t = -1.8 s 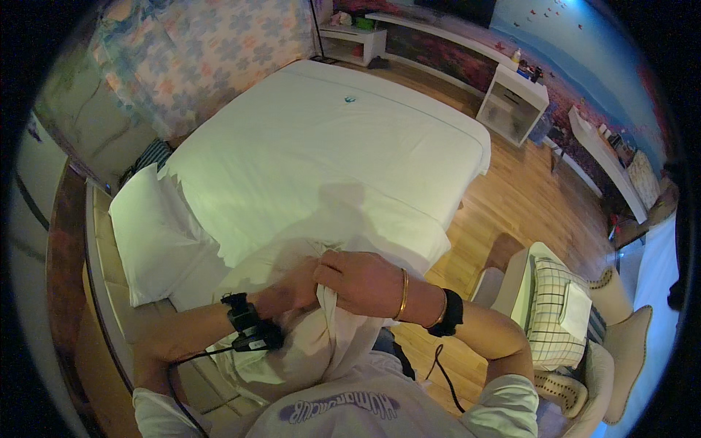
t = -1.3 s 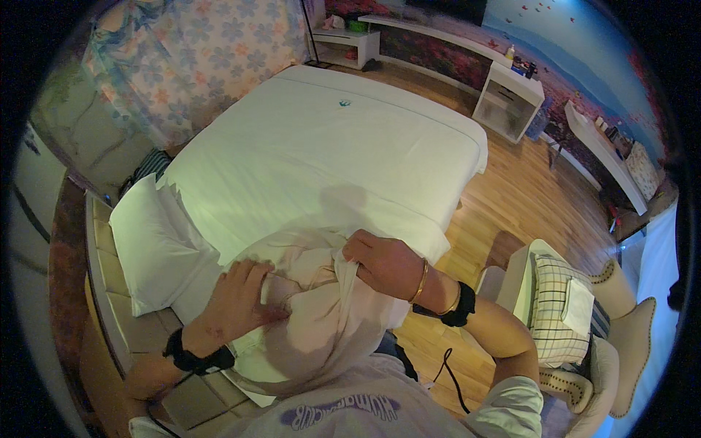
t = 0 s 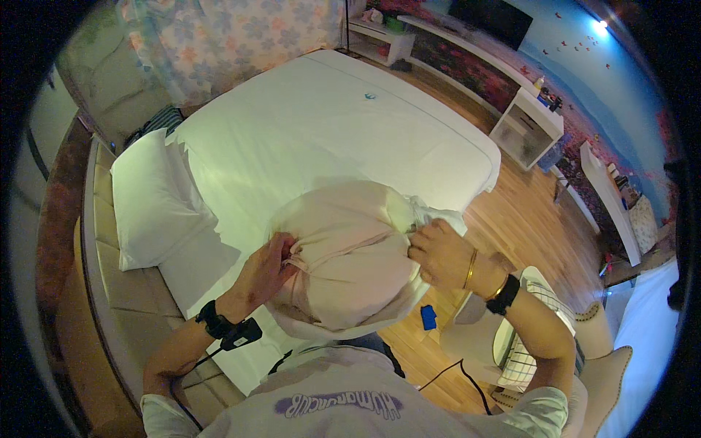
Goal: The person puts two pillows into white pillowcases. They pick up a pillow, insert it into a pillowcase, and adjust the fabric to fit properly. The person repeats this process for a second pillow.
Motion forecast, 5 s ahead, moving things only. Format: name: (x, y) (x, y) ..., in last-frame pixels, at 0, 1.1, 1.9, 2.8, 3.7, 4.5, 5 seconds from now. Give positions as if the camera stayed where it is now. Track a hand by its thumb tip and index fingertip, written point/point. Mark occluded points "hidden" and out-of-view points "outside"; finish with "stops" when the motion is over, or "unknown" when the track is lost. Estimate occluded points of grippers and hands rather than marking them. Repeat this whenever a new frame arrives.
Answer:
pillow in white pillowcase: (345, 261) (350, 268) (367, 293) (362, 267) (361, 259) (350, 261) (351, 245)
left hand: (296, 265)/(291, 244) (338, 304)/(348, 291) (344, 321)/(357, 311) (325, 264)/(327, 265) (320, 285)/(328, 284) (312, 275)/(311, 249) (294, 293)/(281, 261)
right hand: (422, 267)/(418, 256) (327, 312)/(325, 295) (331, 248)/(327, 225) (359, 292)/(362, 284) (362, 314)/(353, 293) (378, 279)/(365, 259) (373, 271)/(370, 252)

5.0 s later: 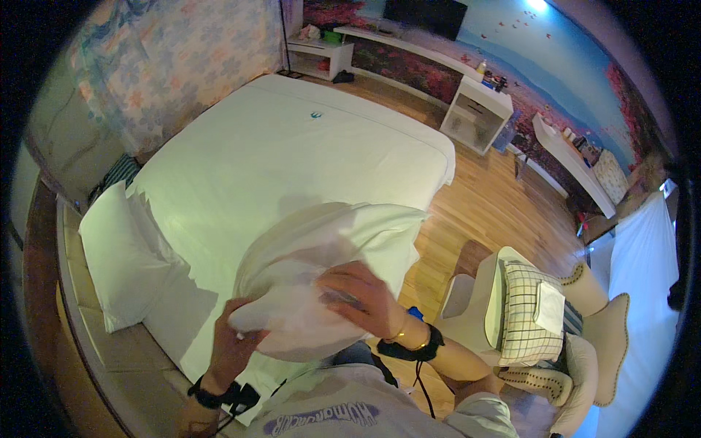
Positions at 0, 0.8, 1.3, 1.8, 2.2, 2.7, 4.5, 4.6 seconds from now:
pillow in white pillowcase: (318, 276) (292, 292) (281, 227) (301, 277) (305, 283) (303, 304) (277, 298) (273, 302)
left hand: (274, 331)/(255, 304) (190, 339)/(172, 319) (128, 186)/(124, 173) (295, 344)/(274, 334) (279, 367)/(279, 375) (281, 393)/(274, 391) (242, 338)/(250, 347) (238, 347)/(247, 356)
right hand: (344, 296)/(336, 279) (374, 242)/(374, 222) (411, 92)/(412, 90) (364, 315)/(372, 313) (370, 334)/(377, 331) (383, 350)/(394, 347) (327, 284)/(324, 291) (321, 289)/(320, 294)

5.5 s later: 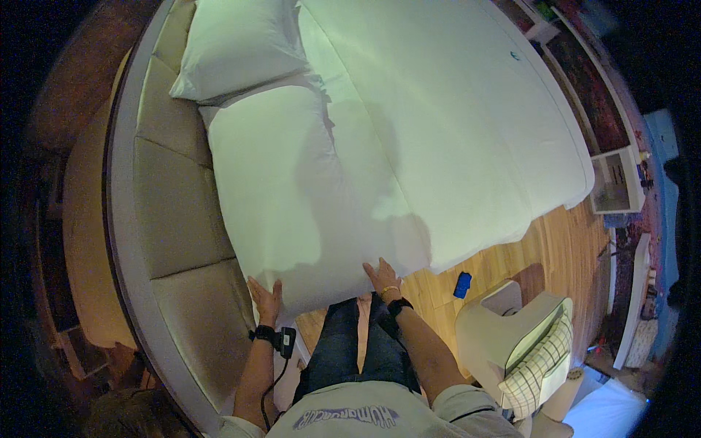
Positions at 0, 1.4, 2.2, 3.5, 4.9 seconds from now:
pillow in white pillowcase: (287, 197) hidden hidden (282, 210) (282, 210)
cream pillow: (559, 403) (559, 403) (559, 403) outside (449, 171)
white pillowcase: (554, 378) (554, 378) (554, 378) (553, 392) (465, 363)
left hand: (280, 281)/(250, 276) (508, 392)/(509, 387) (508, 415)/(507, 410) (558, 388)/(558, 382) (450, 379)/(447, 361)
right hand: (365, 267)/(383, 260) (505, 399)/(504, 396) outside outside (555, 249)/(548, 243)

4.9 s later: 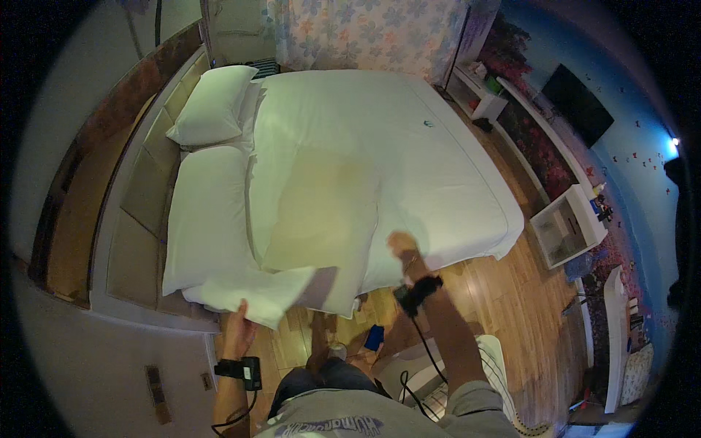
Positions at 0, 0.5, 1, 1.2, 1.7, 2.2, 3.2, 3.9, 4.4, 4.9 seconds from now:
white pillowcase: (257, 292) (335, 267) (343, 229) (342, 207) (345, 177) (328, 228) (331, 218) (366, 149) (354, 132) (342, 176)
left hand: (241, 301)/(250, 296) (311, 271)/(313, 269) (330, 246)/(340, 216) (325, 203)/(336, 210) (279, 166)/(289, 170) (283, 222)/(278, 219) (319, 232)/(315, 239) (243, 125)/(248, 129) (237, 84)/(242, 87) (361, 186)/(358, 177)
right hand: (392, 235)/(389, 234) (372, 263)/(363, 262) (365, 206)/(361, 207) (350, 206)/(351, 212) (420, 217)/(418, 221) (370, 258)/(376, 259) (345, 233)/(342, 233) (494, 179)/(492, 174) (474, 140)/(472, 136) (423, 213)/(419, 210)

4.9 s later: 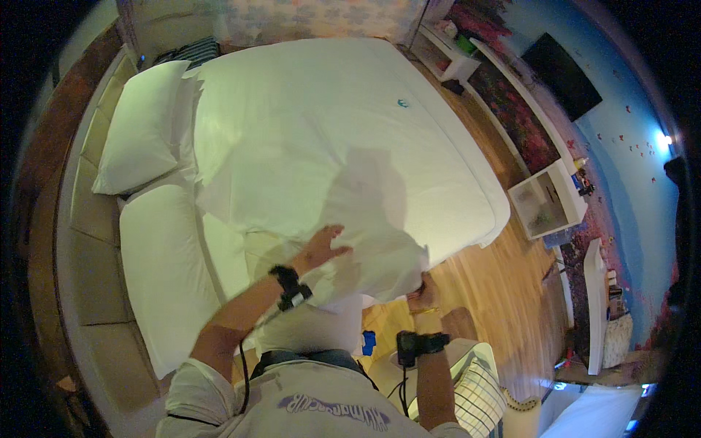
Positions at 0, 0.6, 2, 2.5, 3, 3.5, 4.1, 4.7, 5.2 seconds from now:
cream pillow: (307, 318) (307, 318) (307, 318) (307, 318) (307, 318) (307, 318) (307, 318) (297, 190) (296, 199)
white pillowcase: (318, 224) (323, 220) (345, 62) (331, 135) (328, 141) (320, 142) (308, 148) (289, 151) (289, 146)
left hand: (347, 245)/(339, 225) (345, 271)/(348, 261) (255, 29)/(252, 18) (272, 158)/(277, 162) (278, 165)/(277, 158) (260, 171)/(261, 171) (242, 186)/(244, 186) (229, 187)/(234, 184) (239, 177)/(243, 176)
right hand: (424, 271)/(418, 262) (372, 295)/(391, 272) (441, 68)/(439, 66) (377, 170)/(371, 172) (375, 172)/(368, 173) (363, 171)/(350, 176) (339, 210)/(343, 210) (326, 198)/(333, 186) (264, 188)/(267, 183)

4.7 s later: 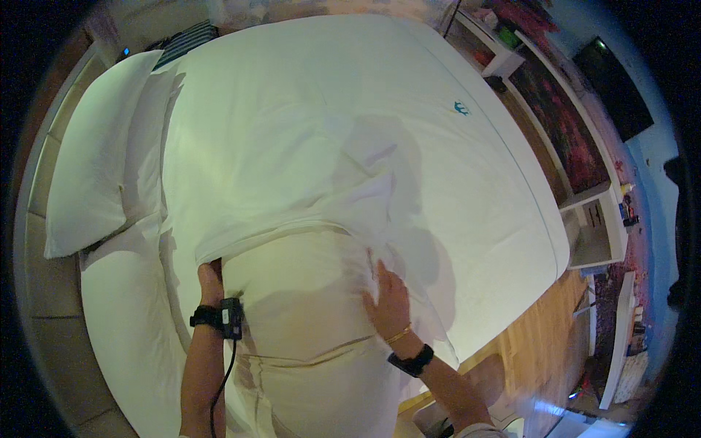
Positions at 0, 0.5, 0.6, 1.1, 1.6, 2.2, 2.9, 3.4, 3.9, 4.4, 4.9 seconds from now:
cream pillow: (307, 328) (317, 332) (310, 333) (314, 332) (311, 331) (313, 336) (307, 346) (307, 346) (315, 316) (322, 337) (323, 372)
white pillowcase: (296, 186) (293, 186) (290, 185) (310, 197) (316, 190) (311, 194) (315, 206) (320, 249) (314, 230) (324, 235) (317, 260)
left hand: (204, 252)/(213, 243) (216, 241)/(223, 234) (211, 240)/(214, 225) (219, 192)/(228, 185) (255, 243)/(253, 227) (248, 240)/(242, 227) (262, 286)/(272, 279) (240, 290)/(240, 282) (236, 251)/(238, 240) (230, 322)/(231, 318) (237, 359)/(236, 356)
right hand: (358, 296)/(370, 272) (254, 268)/(258, 255) (265, 269)/(265, 259) (349, 323)/(338, 303) (292, 285)/(292, 240) (280, 279)/(266, 252) (391, 231)/(392, 210) (410, 317)/(405, 307) (393, 256)/(395, 241) (400, 331)/(398, 324) (404, 351)/(405, 342)

